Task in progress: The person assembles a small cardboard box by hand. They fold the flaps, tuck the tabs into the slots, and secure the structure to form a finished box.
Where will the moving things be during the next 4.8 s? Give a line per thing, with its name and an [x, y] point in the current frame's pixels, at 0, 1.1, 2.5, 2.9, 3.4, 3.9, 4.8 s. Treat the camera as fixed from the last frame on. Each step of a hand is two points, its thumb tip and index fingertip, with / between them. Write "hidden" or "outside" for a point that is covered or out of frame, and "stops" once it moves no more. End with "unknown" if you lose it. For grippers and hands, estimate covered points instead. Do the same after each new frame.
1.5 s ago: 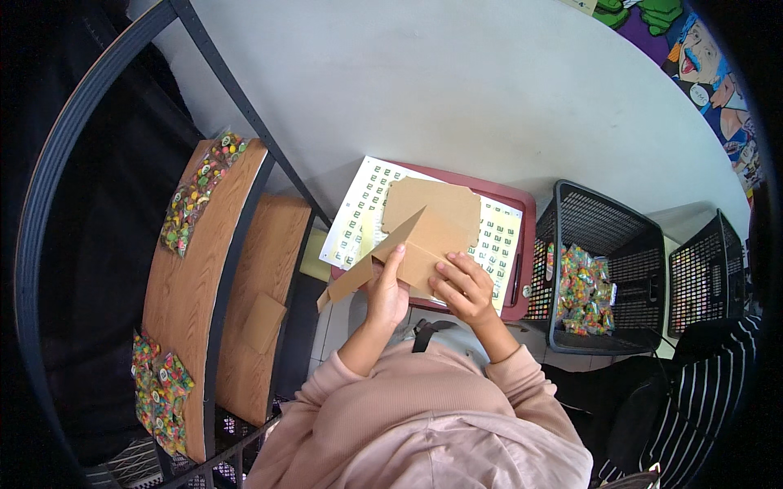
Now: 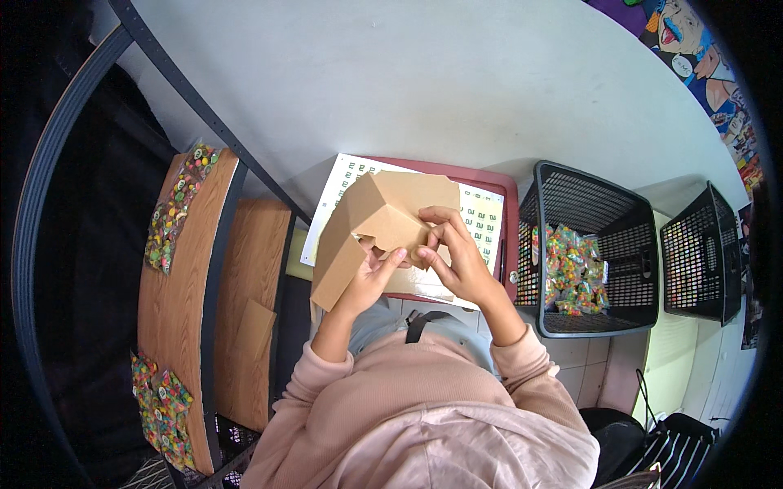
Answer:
brown cardboard folding box: [377, 227] [380, 224] [368, 236] [360, 241] [369, 237] [381, 237] [394, 231]
left hand: [402, 252]/[397, 228] [403, 259]/[394, 234] [394, 264]/[390, 239] [393, 265]/[385, 237] [394, 265]/[387, 245] [399, 264]/[388, 234] [411, 263]/[403, 234]
right hand: [420, 251]/[430, 242] [415, 241]/[434, 240] [407, 257]/[418, 250] [407, 257]/[415, 252] [409, 255]/[418, 248] [418, 254]/[416, 244] [433, 247]/[438, 233]

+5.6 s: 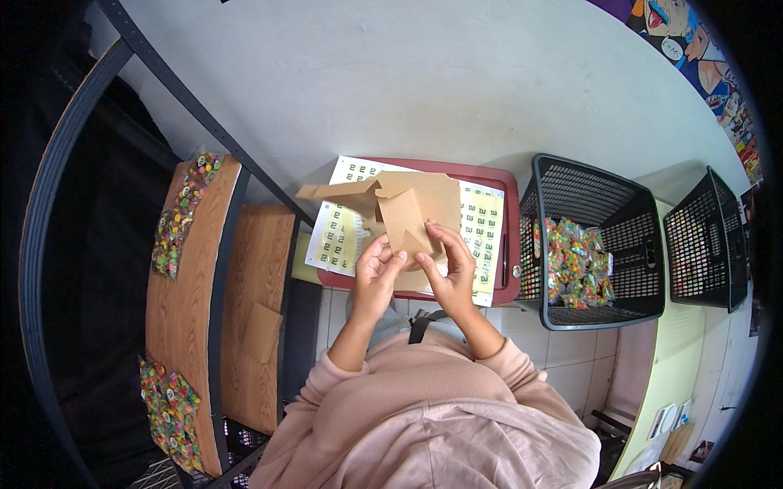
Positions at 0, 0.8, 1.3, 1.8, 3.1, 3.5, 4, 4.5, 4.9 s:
brown cardboard folding box: [396, 220] [398, 214] [389, 228] [388, 221] [379, 278] [377, 282] [371, 282] [379, 278] [391, 268]
left hand: [403, 254]/[398, 229] [412, 276]/[405, 262] [409, 272]/[404, 267] [385, 269]/[389, 269] [387, 298]/[391, 299] [384, 295]/[387, 304] [375, 296]/[376, 300] [384, 294]/[382, 296] [387, 290]/[386, 295]
right hand: [418, 257]/[426, 232] [420, 276]/[422, 259] [415, 269]/[419, 260] [412, 276]/[425, 251] [410, 307]/[403, 291] [411, 313]/[401, 299] [410, 317]/[395, 303] [417, 314]/[401, 299] [417, 291]/[407, 266]

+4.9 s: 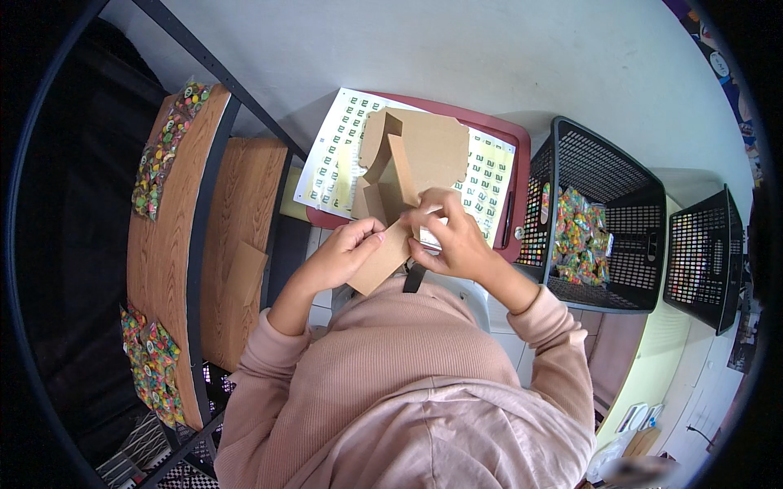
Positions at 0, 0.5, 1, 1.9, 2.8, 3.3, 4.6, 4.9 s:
brown cardboard folding box: [389, 214] [377, 220] [369, 229] [369, 218] [371, 226] [366, 227] [415, 190] [411, 193]
left hand: [382, 238]/[380, 244] [385, 238]/[385, 242] [380, 249]/[380, 253] [377, 250]/[382, 257] [378, 240]/[384, 245] [373, 245]/[374, 252] [337, 191]/[341, 164] [340, 193]/[347, 180]
right hand: [416, 243]/[408, 215] [399, 243]/[399, 207] [393, 255]/[391, 218] [393, 255]/[400, 217] [411, 250]/[399, 241] [406, 261]/[391, 247] [467, 200]/[455, 188] [470, 191]/[459, 185]

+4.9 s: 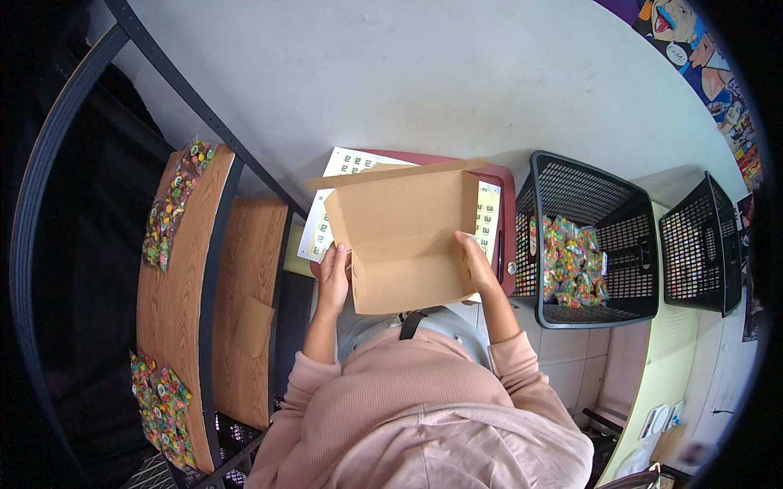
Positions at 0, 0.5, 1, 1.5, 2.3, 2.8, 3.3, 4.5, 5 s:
brown cardboard folding box: [405, 242] [413, 266] [409, 269] [415, 275] [422, 257] [411, 262] [412, 268] [419, 265] [412, 237]
left hand: [340, 247]/[347, 235] [360, 258]/[357, 230] [347, 211]/[360, 204] [358, 217]/[371, 212] [366, 215]/[371, 205] [334, 180]/[362, 184] [343, 196]/[365, 195] [359, 180]/[382, 182] [362, 146]/[358, 155]
right hand: [459, 234]/[449, 230] [472, 227]/[459, 219] [454, 215]/[456, 205] [470, 222]/[478, 210] [481, 192]/[493, 202] [461, 186]/[474, 189] [468, 185]/[468, 193] [471, 192]/[467, 185] [482, 163]/[475, 165]

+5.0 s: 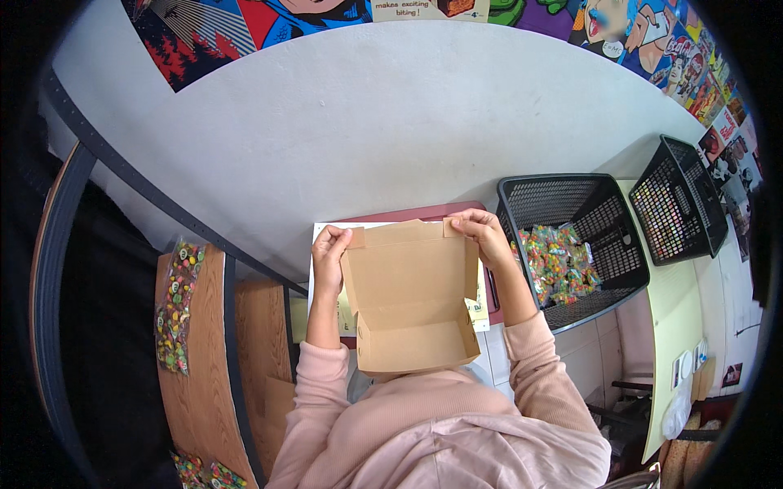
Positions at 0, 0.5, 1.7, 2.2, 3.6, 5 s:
brown cardboard folding box: [412, 301] [414, 278] [480, 258] [444, 264] [412, 260] [433, 258]
left hand: [346, 230]/[344, 239] [344, 225]/[346, 223] [482, 251]/[489, 243] [454, 249]/[447, 246] [445, 249]/[441, 247] [439, 257]/[438, 253]
right hand: [457, 218]/[451, 220] [470, 237]/[471, 229] [504, 251]/[504, 239] [476, 238]/[479, 236] [457, 244]/[457, 239] [452, 251]/[457, 249]

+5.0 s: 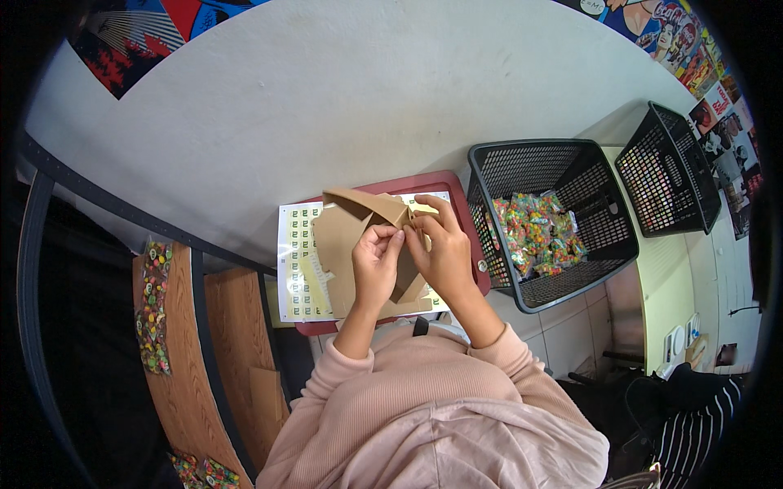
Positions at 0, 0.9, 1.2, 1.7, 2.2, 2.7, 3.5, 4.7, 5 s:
brown cardboard folding box: [391, 238] [395, 239] [390, 253] [390, 251] [389, 246] [383, 249] [385, 250] [384, 240] [381, 255]
left hand: [399, 236]/[399, 231] [399, 242]/[398, 242] [396, 238]/[402, 239] [392, 234]/[394, 234] [398, 232]/[399, 232] [394, 234]/[393, 232] [402, 240]/[396, 229] [391, 239]/[392, 220] [391, 236]/[385, 220]
right hand: [412, 230]/[418, 227] [412, 243]/[412, 236] [416, 237]/[417, 228] [414, 235]/[414, 227] [413, 237]/[414, 232] [411, 235]/[412, 229] [419, 236]/[419, 230] [410, 247]/[416, 231] [408, 249]/[406, 233]

